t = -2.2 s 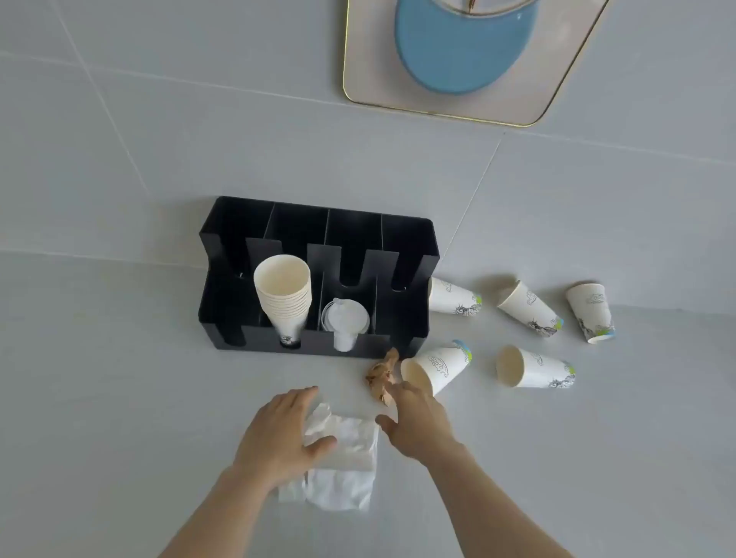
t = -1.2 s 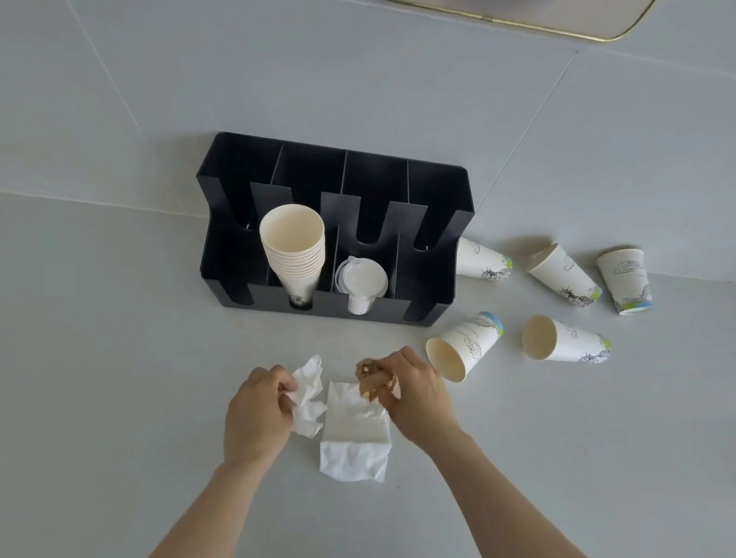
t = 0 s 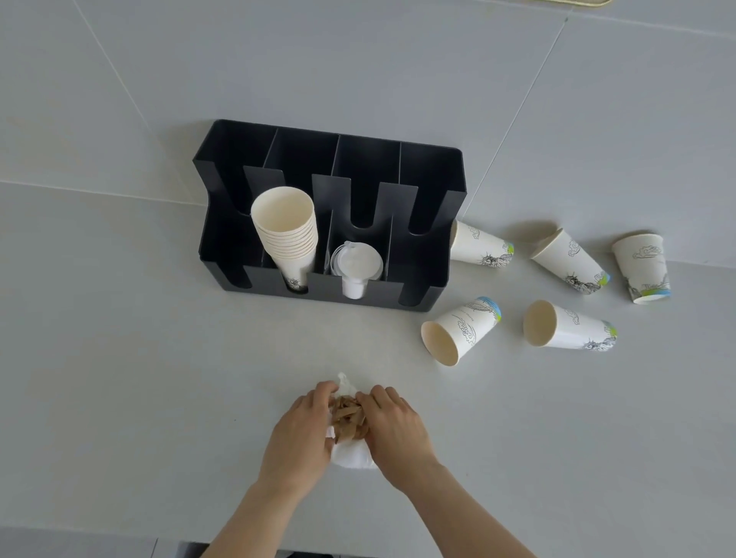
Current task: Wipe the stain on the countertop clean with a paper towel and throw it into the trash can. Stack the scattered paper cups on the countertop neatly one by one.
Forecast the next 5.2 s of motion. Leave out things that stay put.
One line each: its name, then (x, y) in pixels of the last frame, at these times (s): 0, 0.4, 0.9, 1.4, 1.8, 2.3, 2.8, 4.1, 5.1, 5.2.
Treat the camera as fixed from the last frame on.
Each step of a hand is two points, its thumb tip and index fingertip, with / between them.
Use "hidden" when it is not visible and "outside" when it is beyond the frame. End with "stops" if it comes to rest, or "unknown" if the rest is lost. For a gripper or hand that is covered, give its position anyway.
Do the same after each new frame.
crumpled brown paper: (347, 416) (365, 409) (348, 430) outside outside outside (202, 546) outside hidden hidden
white paper towel: (351, 453) (367, 442) (360, 462) outside outside outside outside outside hidden hidden
small crumpled white tissue: (342, 387) (354, 372) (256, 449) (142, 538) outside outside (179, 556) hidden hidden hidden
left hand: (331, 430)/(336, 384) (345, 420)/(360, 376) (337, 445)/(333, 402) outside/(122, 524) outside outside outside outside (471, 343)/(453, 295) (476, 347)/(460, 297)
right hand: (380, 460)/(364, 421) (392, 422)/(374, 394) (376, 424)/(359, 410) (194, 524)/(163, 520) outside outside (230, 557)/(209, 531) outside (538, 363)/(555, 329) (543, 367)/(559, 333)

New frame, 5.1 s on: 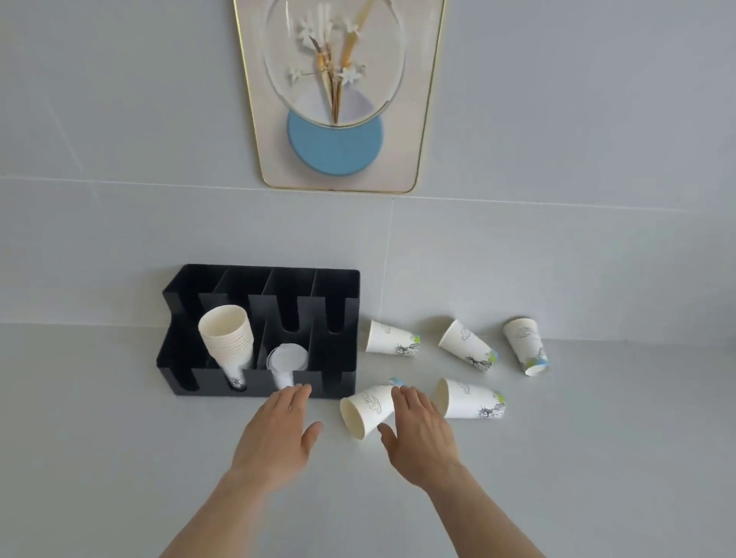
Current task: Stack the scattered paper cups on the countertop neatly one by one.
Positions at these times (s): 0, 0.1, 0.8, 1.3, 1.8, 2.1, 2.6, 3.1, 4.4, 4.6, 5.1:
white printed paper cup: (368, 410) (368, 410) (368, 410) (349, 422) (341, 435) (339, 442) (332, 466) (332, 458) (332, 448) (331, 451) hidden
white printed paper cup: (469, 400) (469, 400) (469, 400) (469, 400) (439, 408) (387, 359) (344, 439) (337, 439) (336, 429) (332, 443) hidden
white printed paper cup: (392, 339) (392, 339) (392, 339) (392, 339) (392, 339) (392, 339) (392, 339) (392, 339) (354, 346) (342, 379) (336, 410)
left hand: (316, 415)/(303, 378) (322, 418)/(309, 379) (349, 451)/(337, 401) (343, 424)/(343, 381) (371, 445)/(355, 372) (354, 459)/(338, 383) (361, 459)/(324, 381) (351, 447)/(326, 391) (345, 434)/(324, 382) (349, 433)/(324, 389) (347, 432)/(322, 373)
right hand: (378, 423)/(391, 392) (383, 426)/(396, 395) (404, 443)/(419, 407) (419, 431)/(420, 373) (414, 430)/(419, 375) (374, 360)/(401, 314) (338, 447)/(347, 386) (346, 405)/(358, 367) (346, 358)/(367, 310) (333, 397)/(352, 334) (329, 424)/(338, 375)

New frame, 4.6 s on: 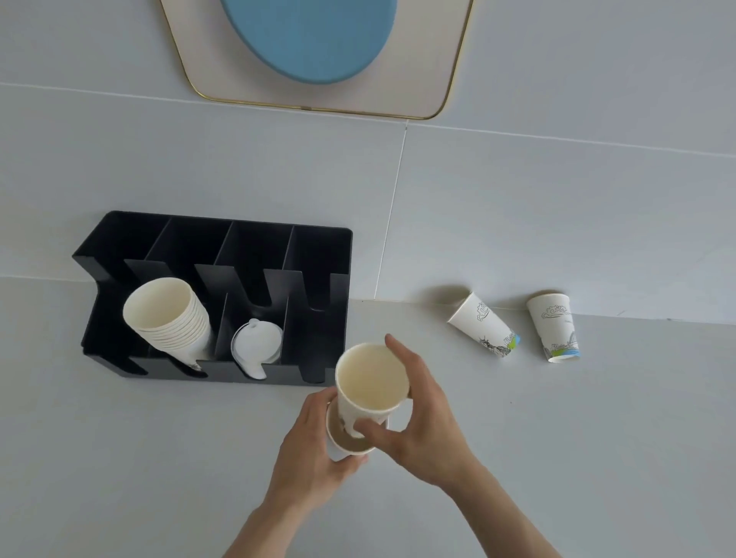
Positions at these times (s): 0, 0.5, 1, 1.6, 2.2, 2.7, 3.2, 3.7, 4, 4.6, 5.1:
white printed paper cup: (347, 451) hidden hidden hidden (352, 449) hidden hidden hidden hidden (386, 453) (359, 469)
white printed paper cup: (370, 389) (358, 418) (372, 404) (377, 401) (357, 434) hidden hidden hidden hidden hidden hidden
white printed paper cup: (483, 324) (483, 324) (483, 324) (452, 336) (378, 389) (357, 423) (384, 407) (418, 390) (417, 391) (392, 435) hidden
white printed paper cup: (554, 327) (554, 327) (554, 327) (554, 327) (554, 327) (554, 327) (554, 327) (557, 319) (532, 327) (412, 372) (375, 428)
left hand: (372, 457)/(347, 398) (371, 455)/(346, 378) (392, 442)/(362, 373) (396, 436)/(365, 370) (391, 454)/(360, 384) (379, 459)/(345, 381) (403, 451)/(374, 374) (438, 429)/(408, 361) (438, 428)/(405, 362) (424, 459)/(393, 387) (404, 479)/(355, 387)
right hand: (358, 423)/(391, 340) (349, 448)/(366, 381) (462, 343)/(475, 320) (438, 345)/(460, 323) (366, 427)/(399, 347) (353, 445)/(373, 382) (477, 382)/(483, 365) (545, 332)/(574, 325) (520, 343)/(554, 329) (409, 420)/(430, 361) (385, 460)/(401, 393)

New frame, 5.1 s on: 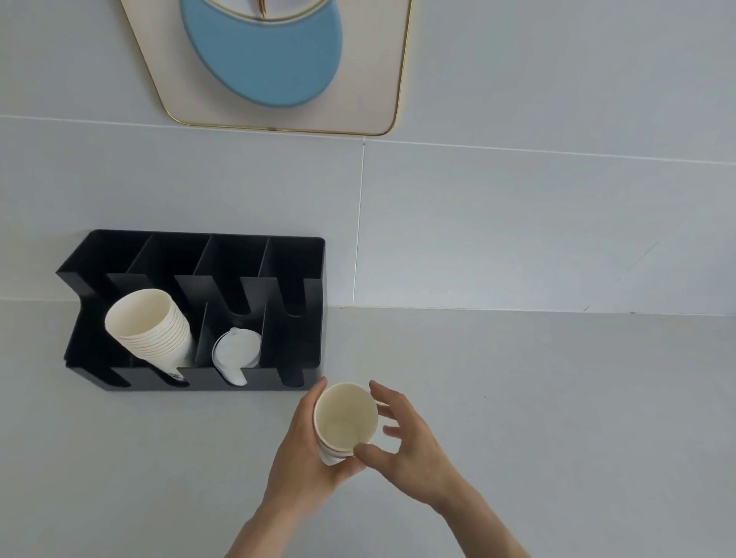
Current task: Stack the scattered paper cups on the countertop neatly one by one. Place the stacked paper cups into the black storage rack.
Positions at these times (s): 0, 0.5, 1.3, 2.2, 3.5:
white printed paper cup: (332, 459) (340, 455) (333, 437) (92, 277) hidden
white printed paper cup: (346, 419) (342, 421) (332, 395) (95, 222) (133, 303)
left hand: (374, 464)/(327, 382) (311, 409)/(305, 395) (298, 388)/(308, 393) (39, 197)/(63, 211) (97, 293)/(106, 293)
right hand: (355, 447)/(370, 386) (374, 414)/(368, 394) (369, 388)/(354, 388) (139, 199)/(139, 211) (165, 297)/(162, 298)

